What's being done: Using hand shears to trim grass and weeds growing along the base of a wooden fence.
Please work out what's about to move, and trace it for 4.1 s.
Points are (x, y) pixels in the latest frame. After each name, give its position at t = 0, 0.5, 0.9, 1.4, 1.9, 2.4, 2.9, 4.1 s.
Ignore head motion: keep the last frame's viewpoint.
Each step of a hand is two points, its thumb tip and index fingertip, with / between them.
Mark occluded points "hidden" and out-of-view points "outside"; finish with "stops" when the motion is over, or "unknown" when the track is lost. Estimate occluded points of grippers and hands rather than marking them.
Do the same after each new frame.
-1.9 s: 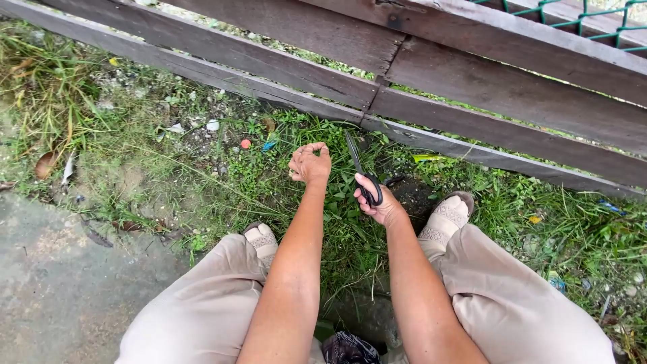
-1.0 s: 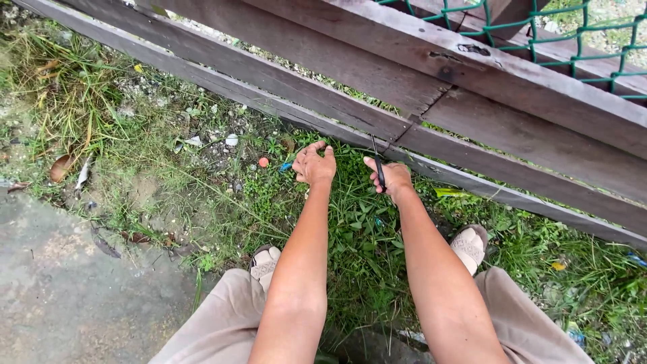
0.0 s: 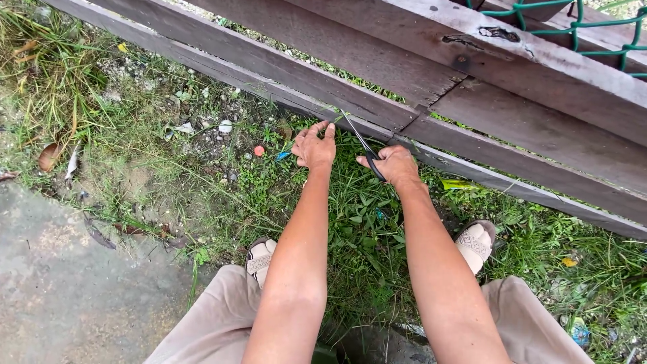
black-handled scissors: (366, 150) (368, 150) (370, 152) (370, 155) (371, 164) (361, 164) (365, 176) (378, 223)
left hand: (331, 127)/(326, 126) (335, 126)/(331, 127) (333, 124)/(330, 124) (335, 126)/(333, 127) (334, 126)/(333, 127) (334, 129)/(332, 131) (333, 139)/(333, 140) (325, 189)/(324, 189)
right hand: (360, 158)/(379, 169) (364, 165)/(378, 173) (362, 167)/(379, 176) (363, 168)/(378, 180) (367, 168)/(365, 188) (353, 166)/(355, 185) (358, 181)/(360, 199) (366, 223)/(369, 238)

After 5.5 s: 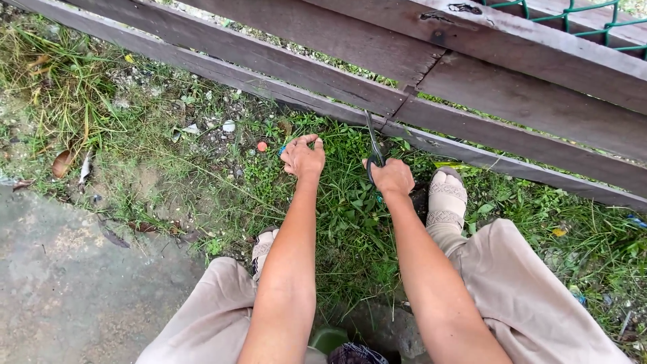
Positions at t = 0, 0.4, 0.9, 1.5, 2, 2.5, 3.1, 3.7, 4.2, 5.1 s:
black-handled scissors: (374, 148) (363, 132) (354, 130) (363, 142) (375, 154) (367, 167) (399, 180) (418, 176) (416, 162) (417, 167)
left hand: (319, 141)/(316, 140) (316, 140)/(313, 138) (313, 138)/(309, 137) (313, 135)/(311, 134) (316, 136)/(314, 136) (325, 137)/(324, 137) (349, 145)/(346, 145) (383, 138)/(378, 139) (373, 140)/(368, 141) (372, 138)/(370, 137)
right hand: (367, 162)/(379, 174) (358, 143)/(375, 149) (356, 150)/(370, 147) (363, 157)/(374, 161) (363, 163)/(376, 178) (361, 174)/(371, 184) (388, 187)/(397, 203) (405, 176)/(407, 193) (406, 163)/(415, 180) (413, 180)/(423, 188)

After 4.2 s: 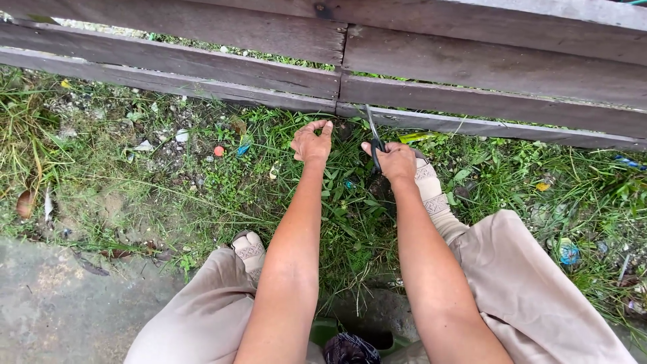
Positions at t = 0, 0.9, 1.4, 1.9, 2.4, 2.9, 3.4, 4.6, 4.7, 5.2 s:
black-handled scissors: (376, 141) (376, 146) (369, 158) (396, 140) (385, 128) (386, 138) (384, 141) (394, 145) (395, 146) (388, 131)
left hand: (329, 124)/(326, 126) (327, 123)/(327, 122) (318, 123)/(320, 121) (318, 123)/(319, 122) (312, 125)/(313, 124) (324, 121)/(322, 118) (334, 117)/(332, 112) (331, 116)/(336, 110) (329, 118)/(335, 112) (318, 122)/(324, 116)
right hand: (366, 144)/(379, 159) (373, 161)/(387, 167) (370, 173)/(377, 174) (383, 144)/(397, 161) (385, 146)/(398, 143) (392, 156)/(399, 152) (390, 156)/(397, 153) (393, 167)/(399, 168) (393, 169)/(399, 170) (389, 146)/(396, 147)

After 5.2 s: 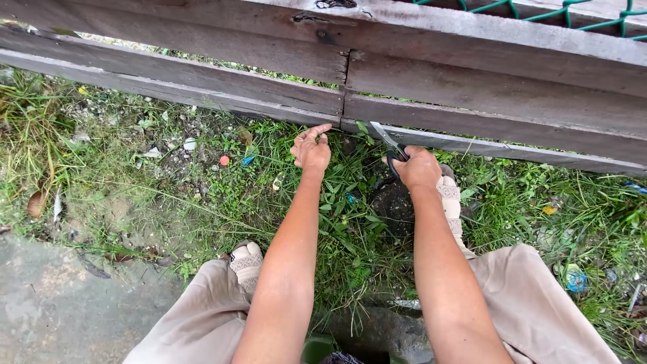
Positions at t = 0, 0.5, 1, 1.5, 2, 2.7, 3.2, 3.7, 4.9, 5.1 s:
black-handled scissors: (392, 147) (394, 157) (395, 153) (397, 154) (397, 152) (390, 155) (388, 156) (387, 162) (343, 207) (337, 207)
left hand: (323, 136)/(329, 129) (337, 129)/(336, 125) (340, 128)/(344, 122) (356, 127)/(351, 124) (354, 132)/(348, 132) (358, 136)/(354, 138) (346, 132)/(345, 133) (351, 144)/(351, 138) (314, 163)/(314, 163) (314, 164)/(313, 164)
right hand: (393, 162)/(400, 163) (401, 171)/(408, 166) (406, 168)/(411, 162) (410, 168)/(414, 160) (402, 170)/(407, 162) (397, 172)/(404, 166) (397, 174)/(403, 166) (394, 182)/(402, 177) (334, 211)/(338, 224) (326, 211)/(331, 223)

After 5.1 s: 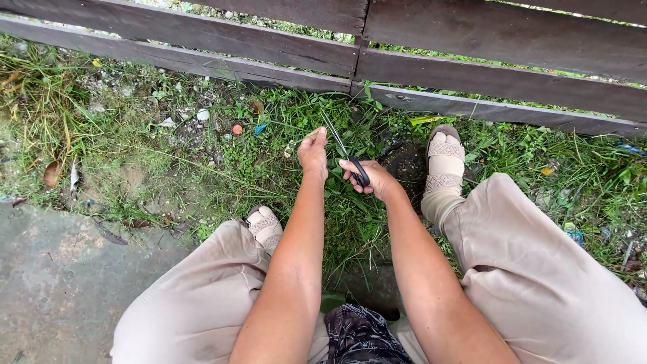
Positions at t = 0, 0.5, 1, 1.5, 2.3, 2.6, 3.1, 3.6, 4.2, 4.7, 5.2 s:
black-handled scissors: (350, 159) (347, 158) (348, 156) (348, 160) (387, 144) (392, 143) (387, 138) (372, 143) (370, 143) (365, 152) (370, 154)
left hand: (325, 126)/(323, 127) (326, 131)/(324, 131) (325, 133)/(323, 133) (318, 139)/(317, 140) (353, 113)/(343, 111) (367, 94)/(355, 88) (364, 85)/(359, 85) (347, 113)/(345, 116) (345, 116)/(343, 119) (327, 125)/(326, 127) (319, 128)/(325, 137)
right hand: (339, 162)/(343, 176) (338, 159)/(343, 175) (340, 158)/(345, 176) (339, 164)/(348, 181) (375, 143)/(375, 161) (382, 141)/(379, 160) (379, 139)/(376, 158) (363, 145)/(364, 163) (361, 146)/(366, 165) (357, 158)/(364, 176) (360, 159)/(368, 175)

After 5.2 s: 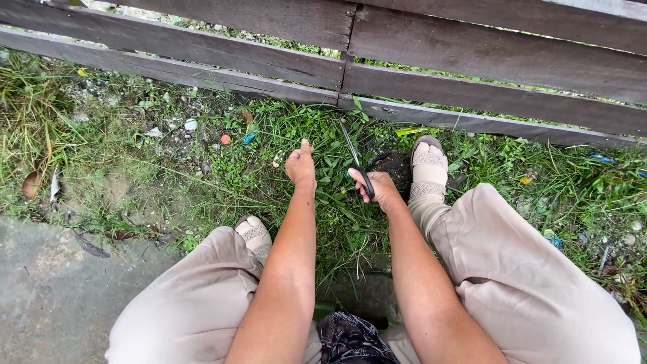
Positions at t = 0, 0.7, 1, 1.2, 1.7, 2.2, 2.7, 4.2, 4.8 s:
black-handled scissors: (358, 166) (382, 144) (374, 138) (375, 140) (377, 140) (388, 143) (389, 131) (374, 144) (369, 141)
left hand: (307, 140)/(313, 149) (326, 132)/(327, 131) (327, 130)/(328, 127) (329, 131)/(329, 127) (344, 116)/(341, 120) (340, 123)/(340, 121) (348, 125)/(349, 124) (337, 121)/(344, 118) (336, 122)/(343, 119)
right hand: (348, 171)/(355, 186) (370, 145)/(378, 161) (372, 151)/(382, 158) (378, 152)/(384, 157) (378, 157)/(384, 155) (390, 159)/(394, 159) (388, 148)/(394, 148) (369, 147)/(368, 164) (363, 138)/(359, 157)

